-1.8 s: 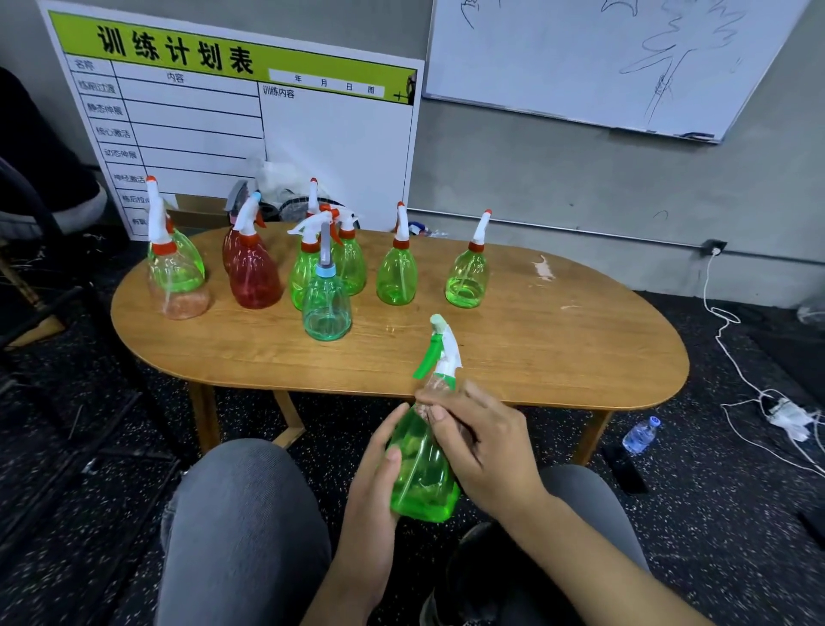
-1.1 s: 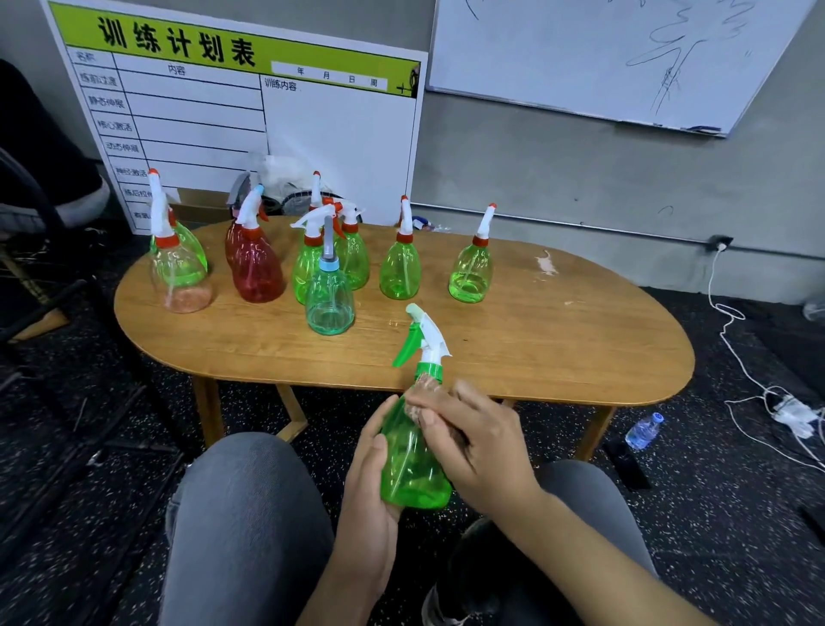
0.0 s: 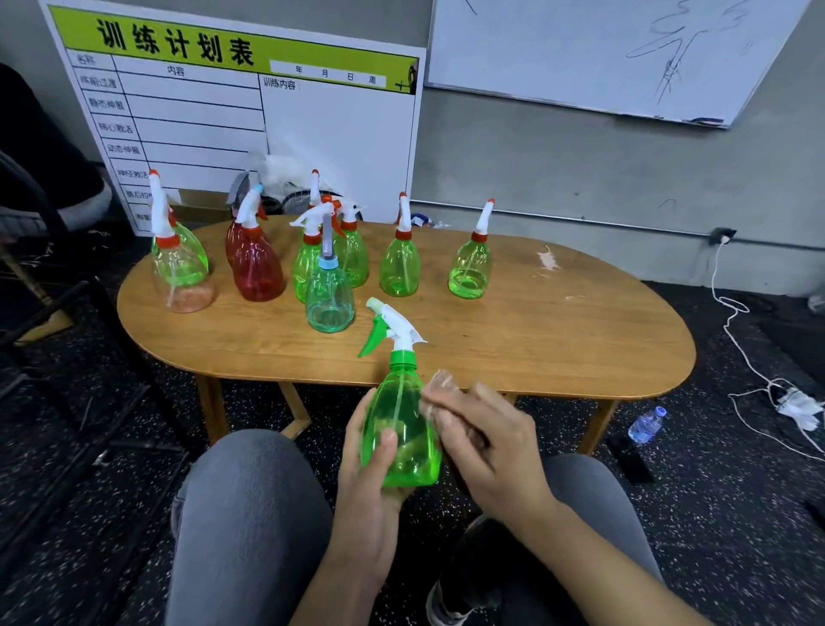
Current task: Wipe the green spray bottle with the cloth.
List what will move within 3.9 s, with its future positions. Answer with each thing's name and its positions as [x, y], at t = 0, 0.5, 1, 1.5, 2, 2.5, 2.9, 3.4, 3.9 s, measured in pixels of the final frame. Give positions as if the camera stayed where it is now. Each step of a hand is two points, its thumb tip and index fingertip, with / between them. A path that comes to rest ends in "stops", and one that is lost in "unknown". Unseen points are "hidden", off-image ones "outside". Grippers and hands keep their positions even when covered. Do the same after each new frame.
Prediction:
green spray bottle with green trigger: [400, 410] [416, 429] [418, 422] [424, 424] [425, 423] [427, 426] [432, 425] [428, 427] [419, 423]
brown patterned cloth: [442, 391] [430, 382] [468, 396] [463, 343] [457, 340] [441, 332] [442, 319] [430, 355] [466, 361]
left hand: [407, 426]/[388, 388] [400, 425]/[399, 391] [442, 444]/[396, 396] [445, 464]/[407, 397] [448, 466]/[409, 395] [454, 473]/[417, 397] [456, 475]/[422, 400] [455, 475]/[418, 399] [446, 466]/[408, 394]
right hand: [447, 405]/[431, 380] [426, 392]/[411, 377] [456, 392]/[454, 357] [443, 343]/[441, 325] [434, 342]/[433, 327] [418, 332]/[418, 314] [425, 320]/[425, 302] [414, 361]/[411, 344] [442, 364]/[437, 347]

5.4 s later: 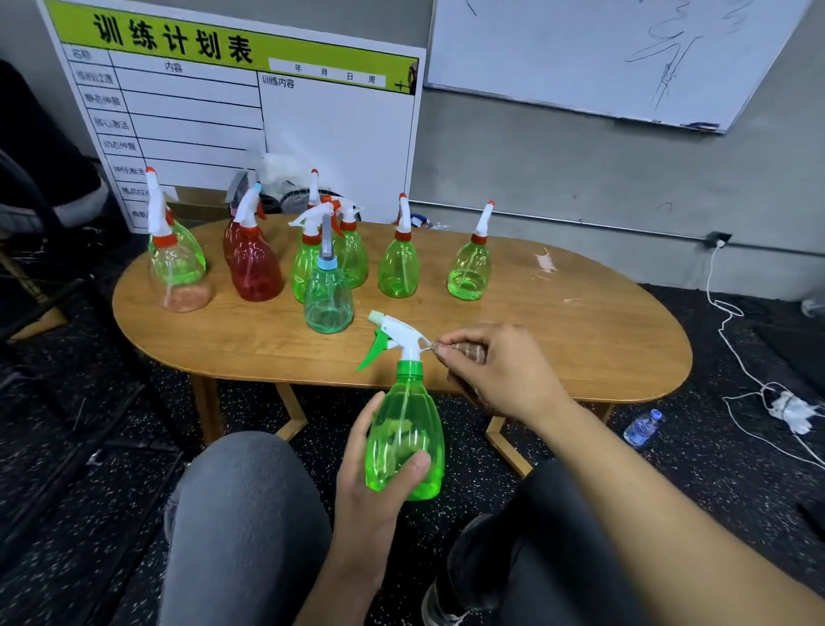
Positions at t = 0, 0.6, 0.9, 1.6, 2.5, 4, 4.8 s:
green spray bottle with green trigger: [406, 421] [426, 424] [428, 424] [423, 431] [428, 427] [422, 428] [416, 422]
brown patterned cloth: [469, 354] [471, 480] [475, 491] [477, 496] [478, 478] [475, 348] [493, 333]
left hand: [435, 463]/[392, 396] [428, 452]/[406, 401] [433, 447]/[409, 404] [452, 466]/[410, 406] [454, 459]/[410, 402] [444, 460]/[404, 398] [438, 456]/[401, 396]
right hand: [440, 349]/[438, 341] [464, 434]/[453, 419] [469, 442]/[455, 426] [467, 445]/[453, 430] [470, 436]/[463, 421] [455, 346]/[455, 327] [474, 325]/[475, 305]

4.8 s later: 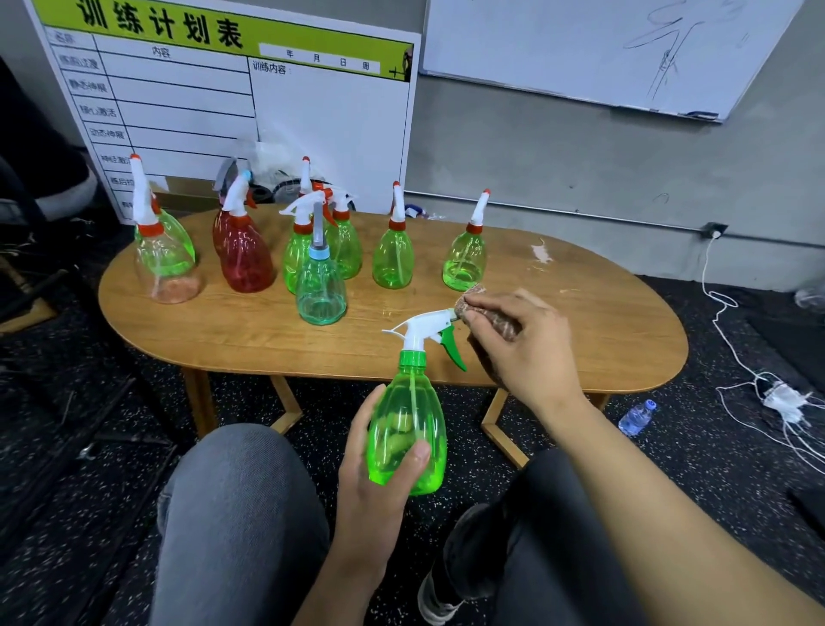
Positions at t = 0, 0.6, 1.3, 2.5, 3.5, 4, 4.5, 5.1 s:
green spray bottle with green trigger: [409, 413] [435, 253] outside outside [491, 151] [436, 244] [409, 298] [408, 298]
brown patterned cloth: [487, 323] [531, 285] hidden hidden [605, 186] [489, 292] [449, 312] [455, 316]
left hand: [431, 448]/[393, 388] [477, 289]/[403, 209] outside outside [515, 211]/[494, 67] [448, 263]/[443, 237] [427, 332]/[403, 277] [427, 281]/[380, 224]
right hand: [468, 314]/[469, 295] [476, 259]/[466, 234] unknown

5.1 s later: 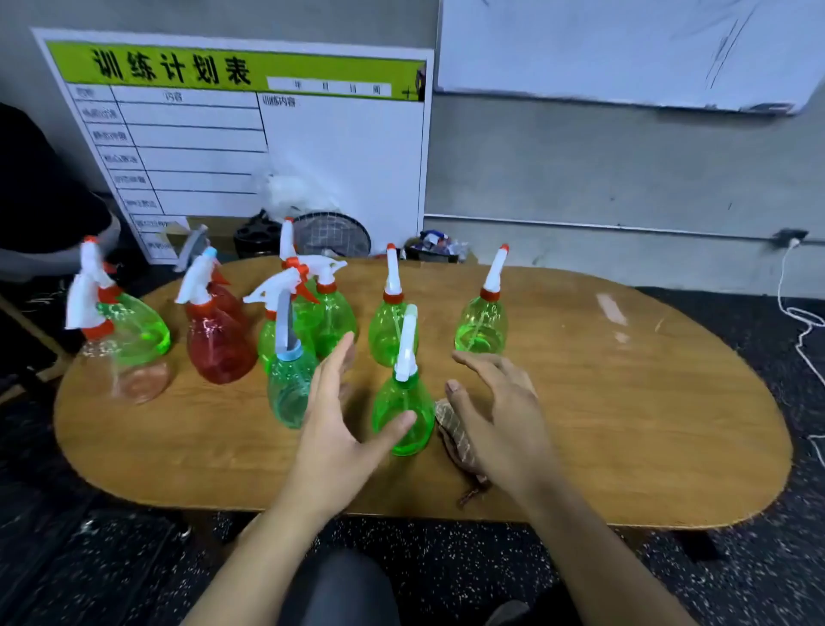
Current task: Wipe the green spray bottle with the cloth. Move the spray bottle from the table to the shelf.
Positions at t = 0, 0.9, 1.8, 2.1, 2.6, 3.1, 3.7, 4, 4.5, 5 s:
green spray bottle with red collar: [132, 323] [132, 323] [132, 323] [127, 318] [129, 330] outside outside outside outside outside
clear pink spray bottle: [124, 365] [124, 365] [124, 365] [124, 363] [134, 370] [64, 294] outside outside outside outside
left hand: [413, 415]/[351, 329] [201, 179]/[142, 127] [30, 247]/[15, 247] [87, 232]/[85, 255] [84, 266]/[87, 260] outside outside outside outside outside
right hand: [451, 381]/[451, 349] [301, 141]/[304, 128] [40, 230]/[80, 243] [32, 283]/[81, 302] [75, 300]/[79, 308] outside outside outside outside outside

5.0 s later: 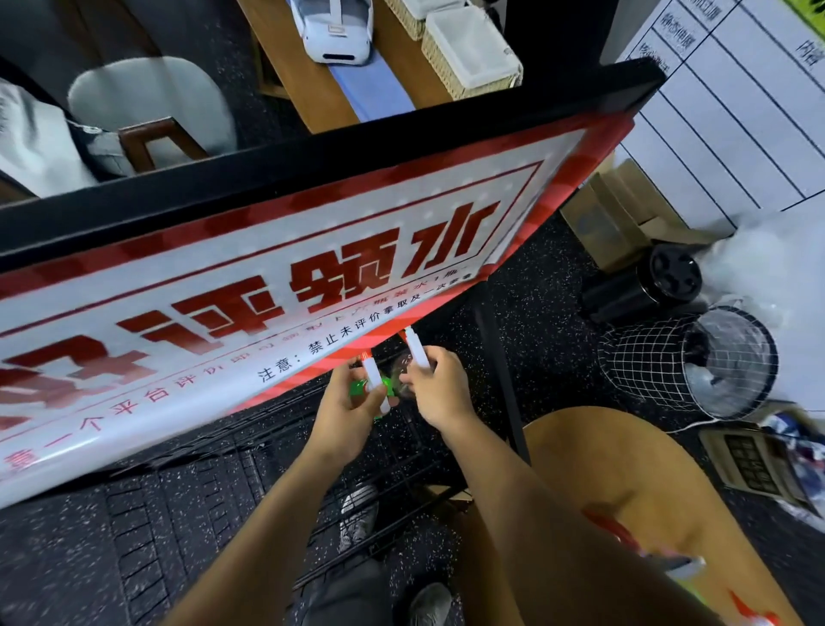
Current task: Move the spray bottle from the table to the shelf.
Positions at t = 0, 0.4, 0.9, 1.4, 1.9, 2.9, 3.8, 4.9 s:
red spray bottle with grey nozzle: [638, 547] [638, 547] [638, 547] [638, 547] [638, 547] [595, 578] [317, 491] [270, 434]
red spray bottle with white and blue nozzle: outside outside outside outside outside [672, 623] [371, 493] [311, 417]
left hand: [380, 388]/[371, 360] [384, 391]/[373, 355] [374, 409]/[348, 371] [492, 537]/[487, 496] [686, 594]/[664, 539] [625, 598]/[636, 558] [317, 498]/[303, 456] [262, 447]/[248, 423]
right hand: [417, 361]/[417, 354] [420, 363]/[422, 356] [417, 410]/[442, 370] [587, 593]/[602, 569] outside/[690, 624] outside [369, 513]/[374, 493] [296, 428]/[303, 414]

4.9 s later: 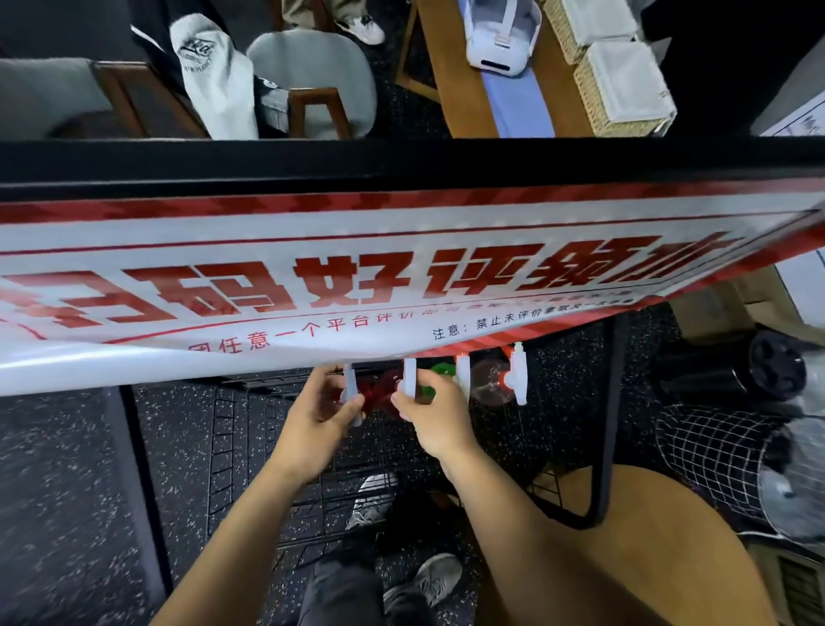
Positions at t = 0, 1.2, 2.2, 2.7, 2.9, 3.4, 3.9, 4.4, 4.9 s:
green spray bottle with red collar: outside outside outside outside outside outside [522, 570] [460, 461] [457, 432]
green spray bottle with red collar: outside outside outside outside outside outside [614, 615] [521, 479] [508, 443]
left hand: [359, 399]/[354, 374] [442, 511]/[439, 490] outside outside outside outside [572, 622]/[577, 571] [481, 479]/[477, 430] [473, 452]/[469, 411]
right hand: [389, 393]/[396, 383] [541, 545]/[565, 501] outside outside outside outside outside [528, 487]/[531, 487] [514, 440]/[518, 443]

